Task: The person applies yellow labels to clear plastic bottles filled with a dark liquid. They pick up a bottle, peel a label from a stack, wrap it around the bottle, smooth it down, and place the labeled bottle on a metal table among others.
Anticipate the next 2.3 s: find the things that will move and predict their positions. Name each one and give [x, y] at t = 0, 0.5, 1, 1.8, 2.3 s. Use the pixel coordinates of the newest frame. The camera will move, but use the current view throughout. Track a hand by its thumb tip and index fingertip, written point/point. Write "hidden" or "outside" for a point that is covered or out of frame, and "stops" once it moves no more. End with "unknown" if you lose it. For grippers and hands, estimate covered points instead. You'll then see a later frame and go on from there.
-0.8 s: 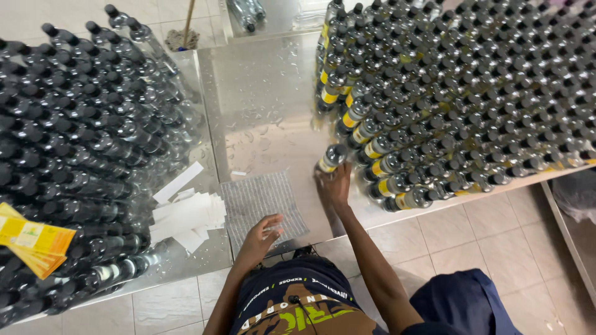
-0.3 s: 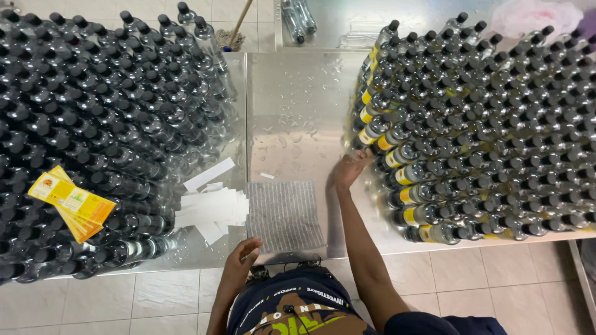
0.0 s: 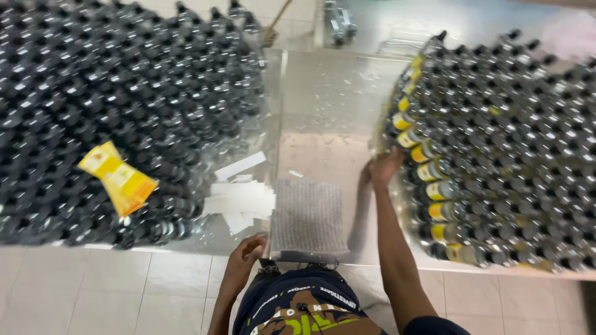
clear bottle with yellow label: [409, 138] [409, 125] stops
unlabeled clear bottle with black cap: hidden [198, 126] [190, 126] [271, 145] [318, 214]
yellow label strip: [117, 174] [117, 174] [133, 170] [103, 162] [282, 186]
left hand: [261, 247]/[263, 237] [129, 195]/[117, 184] [124, 167]/[99, 146] [62, 159]/[56, 157] [252, 192]/[243, 182]
right hand: [385, 156]/[396, 145] [274, 167]/[274, 160] [206, 139]/[203, 125] [281, 141]/[297, 134] [312, 197]/[330, 189]

